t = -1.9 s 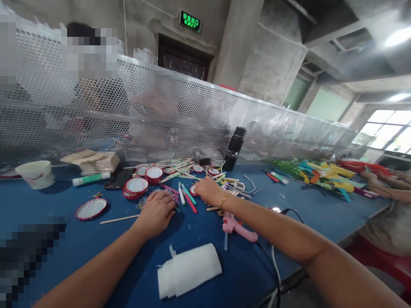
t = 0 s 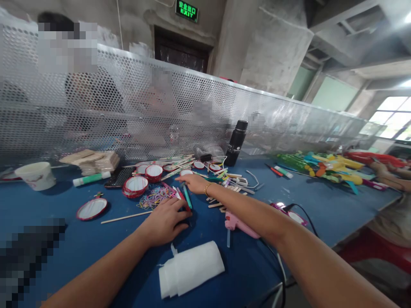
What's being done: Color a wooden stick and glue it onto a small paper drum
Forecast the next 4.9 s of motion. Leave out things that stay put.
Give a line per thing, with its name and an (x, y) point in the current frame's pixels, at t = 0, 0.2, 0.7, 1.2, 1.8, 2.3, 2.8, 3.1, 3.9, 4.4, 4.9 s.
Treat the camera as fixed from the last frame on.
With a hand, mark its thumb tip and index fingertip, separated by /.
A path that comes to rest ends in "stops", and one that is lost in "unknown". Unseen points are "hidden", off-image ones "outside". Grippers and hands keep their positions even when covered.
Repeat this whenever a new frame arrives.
pink marker: (167, 187) (167, 187) hidden hidden hidden hidden (199, 176) (201, 189) (198, 199) stops
left hand: (187, 225)/(193, 217) (185, 218)/(192, 205) (176, 206)/(181, 193) (176, 205)/(181, 193) (177, 205)/(179, 197) (177, 206)/(179, 199) (175, 202)/(176, 202) (169, 197)/(167, 201) (163, 206)/(172, 203) (165, 207)/(171, 205) (174, 203)/(177, 206)
right hand: (186, 182)/(176, 180) (185, 178)/(181, 174) (181, 185)/(178, 180) (176, 179)/(175, 181) (176, 182)/(173, 182) (164, 181)/(167, 179) (195, 173)/(196, 172) (195, 185)/(196, 184) (189, 186)/(191, 185) (144, 190)/(146, 185) (181, 184)/(179, 180)

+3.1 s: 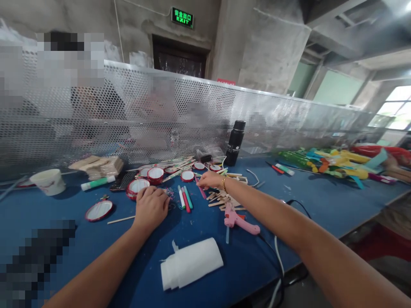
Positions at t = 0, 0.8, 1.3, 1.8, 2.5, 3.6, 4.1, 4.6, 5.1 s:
pink marker: (201, 189) (198, 198) (198, 198) (198, 198) (198, 198) (185, 198) (189, 211) (189, 206) (196, 195)
left hand: (169, 197)/(168, 201) (164, 207)/(174, 203) (166, 207)/(173, 206) (175, 203)/(177, 206) (181, 194)/(177, 189) (170, 191)/(170, 189) (180, 197)/(180, 190) (179, 198)/(181, 186) (177, 214)/(184, 212)
right hand: (195, 185)/(197, 184) (189, 186)/(191, 186) (147, 192)/(148, 187) (181, 185)/(179, 181) (190, 194)/(191, 185) (192, 206)/(196, 207) (190, 215)/(190, 213) (191, 212)/(193, 209) (193, 196)/(197, 196)

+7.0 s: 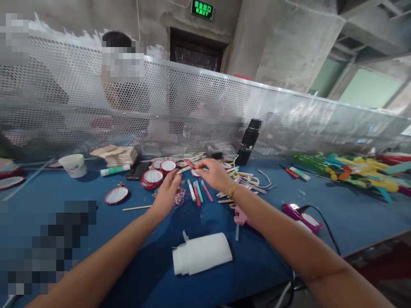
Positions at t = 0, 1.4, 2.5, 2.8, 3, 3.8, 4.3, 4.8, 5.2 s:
red-rimmed white paper drum: (152, 176) (165, 192) (176, 203) (175, 201) (174, 203) (169, 193) (172, 193) (177, 198) (179, 199)
left hand: (179, 176)/(183, 171) (171, 185)/(168, 185) (183, 197)/(181, 198) (180, 195)/(179, 198) (179, 195)/(179, 197) (172, 193)/(173, 196) (178, 193)/(174, 177) (184, 195)/(178, 187) (186, 198)/(180, 189)
right hand: (195, 172)/(195, 172) (183, 197)/(183, 198) (182, 193)/(181, 196) (182, 193)/(182, 196) (181, 197)/(183, 198) (179, 221)/(171, 218) (182, 213)/(186, 182) (179, 215)/(185, 186) (179, 219)/(184, 189)

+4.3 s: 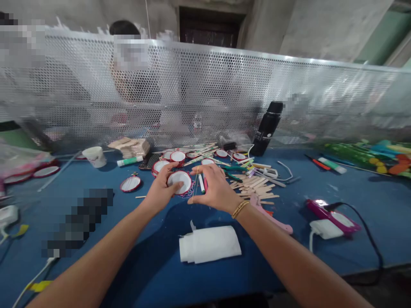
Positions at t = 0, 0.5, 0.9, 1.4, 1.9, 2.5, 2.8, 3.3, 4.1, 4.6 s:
red-rimmed white paper drum: (180, 182) (185, 187) (187, 189) (188, 189) (170, 176) (169, 176) (168, 176) (172, 176) (176, 180) (183, 181)
left hand: (184, 182)/(180, 167) (190, 185)/(185, 177) (192, 188)/(186, 178) (191, 188)/(186, 178) (175, 171)/(166, 169) (175, 172)/(166, 169) (173, 171)/(164, 169) (172, 174)/(168, 165) (178, 178)/(176, 180) (189, 187)/(190, 182)
right hand: (188, 203)/(192, 172) (185, 204)/(191, 176) (186, 208)/(191, 179) (183, 208)/(191, 182) (182, 193)/(182, 193) (184, 192)/(181, 191) (184, 193)/(179, 192) (197, 188)/(193, 186) (195, 187)/(194, 189) (191, 185)/(191, 186)

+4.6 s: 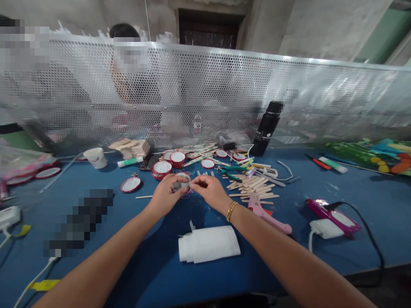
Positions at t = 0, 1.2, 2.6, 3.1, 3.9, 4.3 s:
red-rimmed white paper drum: (182, 181) (183, 184) (186, 188) (178, 181) (170, 176) (179, 183)
left hand: (188, 187)/(189, 182) (183, 183)/(185, 188) (188, 187)/(186, 179) (183, 178)/(176, 173) (174, 172)/(164, 172) (183, 180)/(175, 175)
right hand: (190, 185)/(191, 187) (190, 186)/(183, 177) (182, 206)/(186, 177) (186, 190)/(184, 192) (181, 196)/(176, 190) (189, 184)/(186, 180)

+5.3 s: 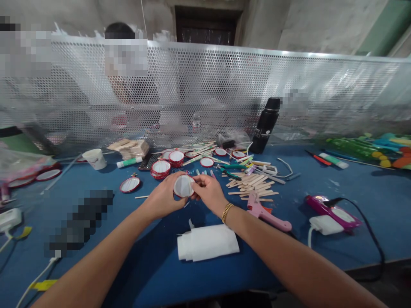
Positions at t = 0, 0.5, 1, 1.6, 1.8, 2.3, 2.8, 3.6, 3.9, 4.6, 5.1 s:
red-rimmed white paper drum: (184, 187) (184, 186) (185, 184) (174, 175) (177, 178) (177, 178) (181, 183) (178, 179) (182, 180) (188, 189) (189, 190)
left hand: (186, 197)/(188, 175) (187, 197)/(187, 175) (186, 187)/(183, 177) (175, 178)/(170, 180) (179, 180)/(174, 181) (178, 180)/(174, 179) (180, 187)/(181, 185) (180, 184)/(178, 186) (183, 189)/(183, 190) (190, 187)/(184, 182) (191, 187)/(185, 184)
right hand: (190, 184)/(189, 183) (190, 183)/(190, 183) (191, 182)/(189, 181) (193, 186)/(188, 185) (190, 188)/(186, 188) (195, 182)/(189, 181) (193, 183)/(194, 185) (182, 195)/(183, 199) (183, 193)/(175, 191) (184, 205)/(185, 174) (182, 210)/(186, 177)

